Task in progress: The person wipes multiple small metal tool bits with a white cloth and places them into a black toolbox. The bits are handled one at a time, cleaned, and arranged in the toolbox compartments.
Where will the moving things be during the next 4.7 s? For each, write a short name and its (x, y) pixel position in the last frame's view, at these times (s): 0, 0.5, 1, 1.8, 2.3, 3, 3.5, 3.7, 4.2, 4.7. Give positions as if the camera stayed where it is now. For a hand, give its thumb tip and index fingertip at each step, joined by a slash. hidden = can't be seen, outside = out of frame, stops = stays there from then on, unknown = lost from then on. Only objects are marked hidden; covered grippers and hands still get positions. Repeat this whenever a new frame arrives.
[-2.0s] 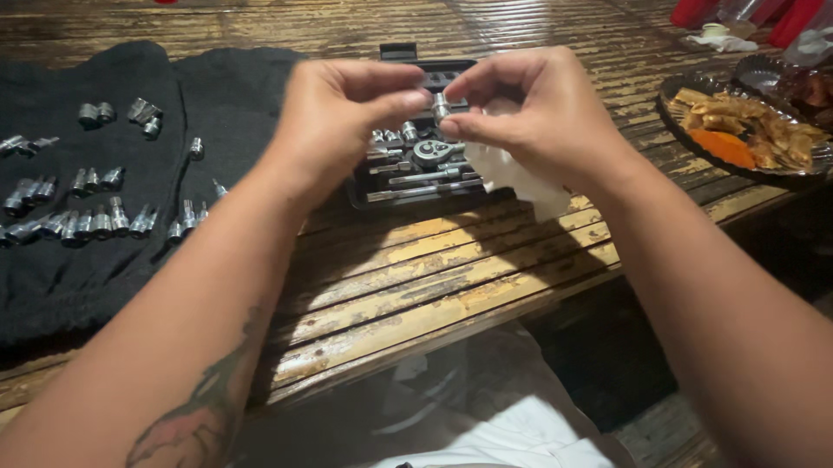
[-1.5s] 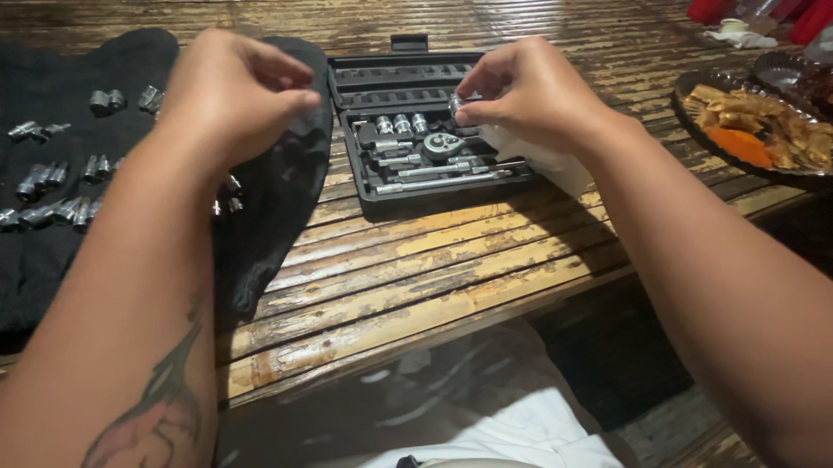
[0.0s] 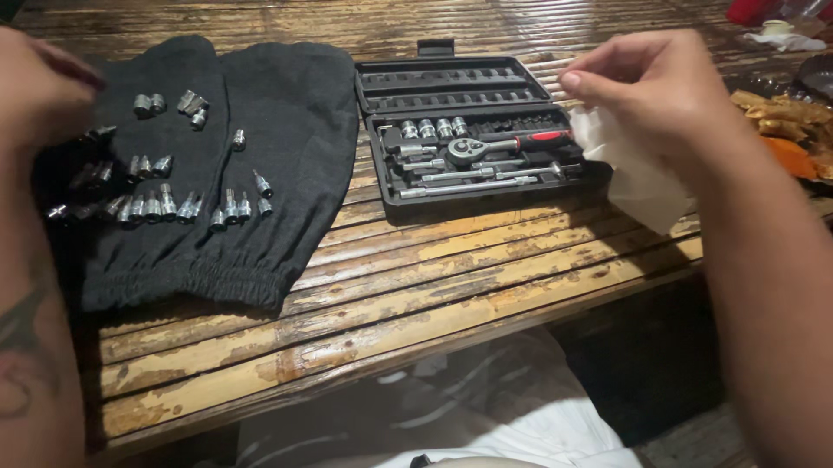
white cloth: (630, 169) (640, 175) (592, 181) (521, 174) (508, 181) (521, 208) (545, 184) (532, 176) (520, 178) (553, 141)
left hand: (105, 103)/(105, 73) (108, 99)/(83, 60) (149, 111)/(131, 85) (501, 135)/(495, 72) (495, 127)/(510, 69) (524, 146)/(530, 74) (495, 133)/(515, 86) (492, 135)/(507, 73) (498, 137)/(507, 66) (505, 137)/(510, 51)
right hand: (562, 79)/(565, 75) (583, 84)/(587, 81) (564, 128)/(560, 107) (507, 101)/(501, 89) (498, 102)/(478, 140) (531, 93)/(498, 106) (547, 96)/(547, 81) (532, 88)/(499, 95) (513, 118)/(484, 133) (544, 97)/(502, 102)

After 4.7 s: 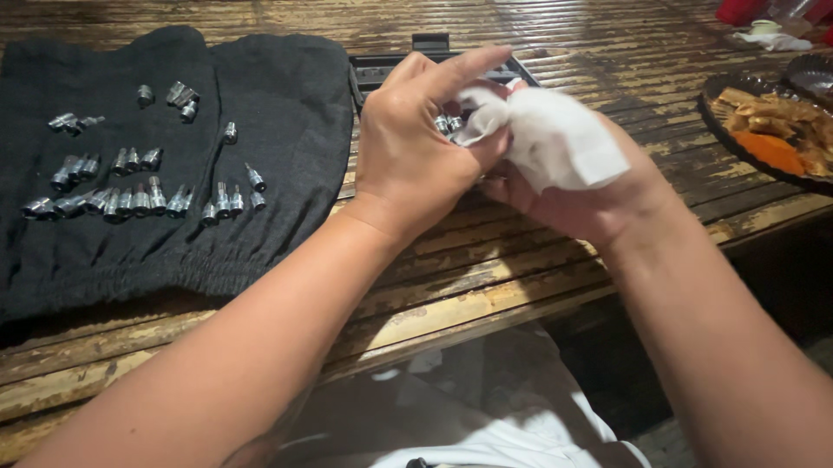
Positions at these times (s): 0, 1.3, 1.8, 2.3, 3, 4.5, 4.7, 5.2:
white cloth: (547, 137) (506, 145) (496, 149) (492, 153) (506, 156) (539, 144) (546, 129) (512, 142)
left hand: (499, 133)/(505, 46) (498, 126)/(489, 90) (484, 122)/(480, 98) (500, 131)/(476, 105) (479, 132)/(479, 101) (503, 126)/(492, 87) (502, 123)/(486, 83) (495, 128)/(483, 95)
right hand: (538, 93)/(496, 98) (512, 87)/(477, 107) (501, 88)/(467, 111) (497, 93)/(484, 93) (499, 89)/(508, 63) (530, 80)/(509, 88) (546, 73)/(521, 89) (555, 61)/(508, 85)

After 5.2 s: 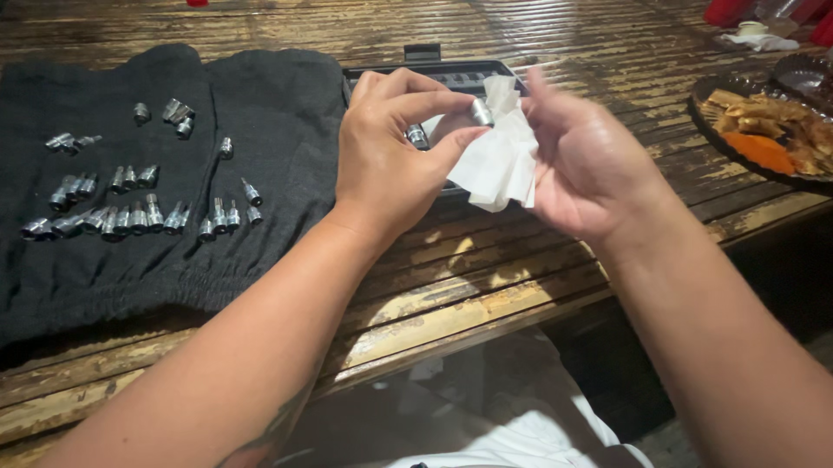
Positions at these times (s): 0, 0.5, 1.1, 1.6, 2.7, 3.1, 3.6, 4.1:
white cloth: (497, 149) (499, 185) (491, 179) (506, 183) (549, 153) (559, 155) (555, 156) (583, 186)
chrome socket: (480, 112) hidden hidden (478, 120) (462, 119) (470, 109) (462, 128) (462, 128)
left hand: (481, 137)/(467, 105) (479, 160)/(467, 133) (469, 154)/(461, 130) (481, 140)/(468, 106) (454, 102)/(461, 145) (391, 79)/(390, 107) (379, 95)/(373, 114) (362, 106)/(354, 101)
right hand: (535, 71)/(491, 95) (475, 133)/(500, 122) (468, 126)/(493, 116) (494, 115)/(484, 98) (466, 138)/(463, 101) (470, 122)/(472, 106) (479, 123)/(472, 113) (518, 126)/(517, 120)

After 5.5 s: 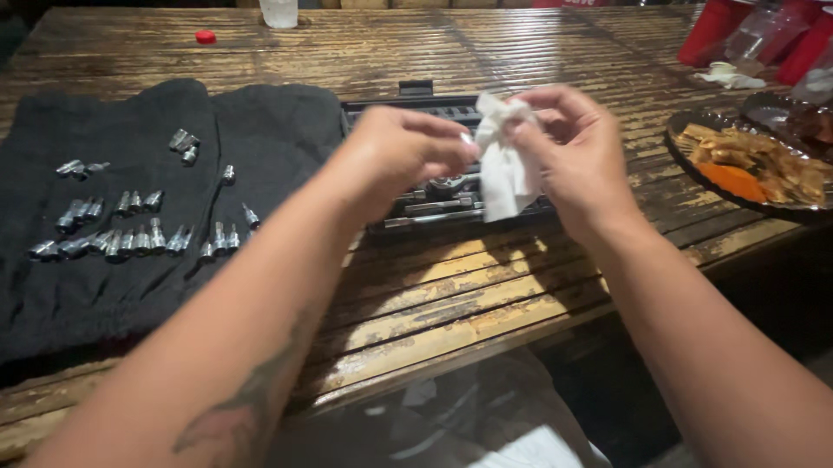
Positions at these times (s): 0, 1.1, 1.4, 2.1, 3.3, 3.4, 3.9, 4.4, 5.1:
white cloth: (505, 159) (486, 196) (492, 206) (494, 204) (495, 200) (497, 200) (497, 208) stops
chrome socket: (467, 140) (464, 157) (474, 162) hidden hidden hidden hidden hidden hidden
left hand: (471, 154)/(467, 136) (475, 172)/(473, 145) (480, 182)/(478, 151) (477, 182)/(473, 152) (486, 169)/(479, 136) (484, 172)/(476, 143) (478, 172)/(474, 150) (475, 185)/(469, 163) (484, 178)/(476, 153)
right hand: (512, 127)/(512, 101) (473, 161)/(485, 149) (487, 156)/(490, 141) (476, 158)/(493, 137) (494, 139)/(490, 138) (489, 144)/(492, 141) (485, 154)/(498, 140) (479, 164)/(496, 143) (486, 154)/(494, 153)

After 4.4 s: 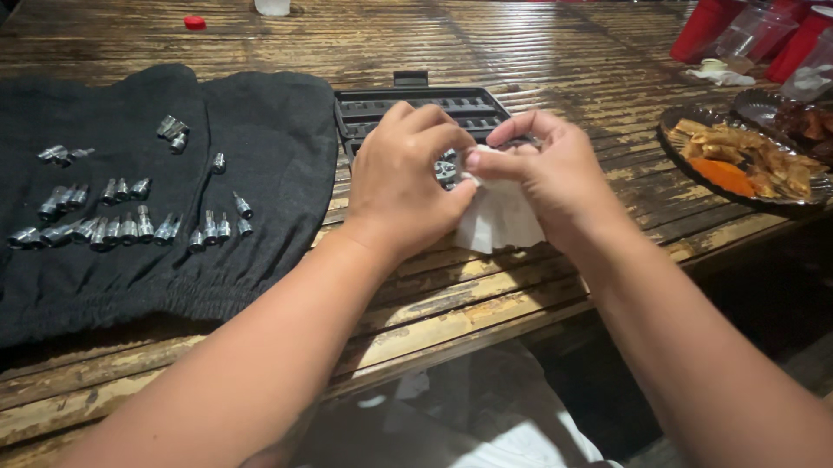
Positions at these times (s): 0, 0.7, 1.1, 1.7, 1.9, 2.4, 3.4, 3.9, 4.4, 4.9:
white cloth: (497, 208) (497, 206) (495, 212) (496, 209) (504, 206) (529, 216) (524, 181) (526, 190) (520, 189) (515, 162)
chrome socket: hidden hidden hidden hidden hidden (482, 131) (464, 145) stops
left hand: (471, 179)/(466, 157) (481, 172)/(472, 147) (472, 174)/(467, 155) (470, 182)/(468, 158) (476, 172)/(472, 147) (486, 154)/(480, 120) (378, 122)/(374, 109) (369, 134)/(368, 115) (370, 135)/(369, 120) (360, 141)/(354, 117)
right hand: (475, 158)/(493, 138) (483, 149)/(490, 148) (482, 158)/(495, 145) (469, 159)/(489, 139) (492, 149)/(500, 144) (528, 158)/(511, 141) (458, 135)/(486, 139) (464, 136)/(487, 133) (464, 146)/(471, 142) (497, 133)/(498, 108)

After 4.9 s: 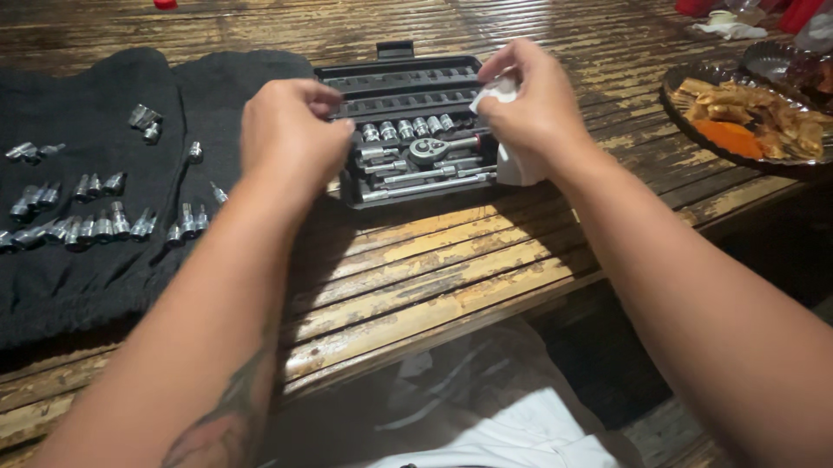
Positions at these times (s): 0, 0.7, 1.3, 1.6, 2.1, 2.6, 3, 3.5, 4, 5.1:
white cloth: (508, 137) (541, 157) (543, 158) (538, 147) (477, 128) (466, 173) (494, 154) (468, 152) (489, 186) (488, 186)
small chrome socket: (138, 116) (138, 116) (136, 119) (236, 118) (438, 117) (459, 114) (474, 112) hidden hidden hidden
left hand: (344, 122)/(335, 97) (95, 124)/(90, 96) (129, 132)/(142, 108) (154, 102)/(135, 82) (452, 125)/(431, 104) (449, 153)/(436, 127) (479, 141)/(472, 97) (456, 137)/(452, 97) (473, 146)/(474, 101) (463, 151)/(462, 113)
right hand: (488, 107)/(488, 79) (541, 125)/(543, 103) (545, 120)/(546, 102) (545, 111)/(544, 96) (487, 85)/(484, 81) (445, 136)/(458, 129) (510, 85)/(502, 93) (485, 95)/(462, 113) (486, 111)/(467, 130) (472, 124)/(462, 135)

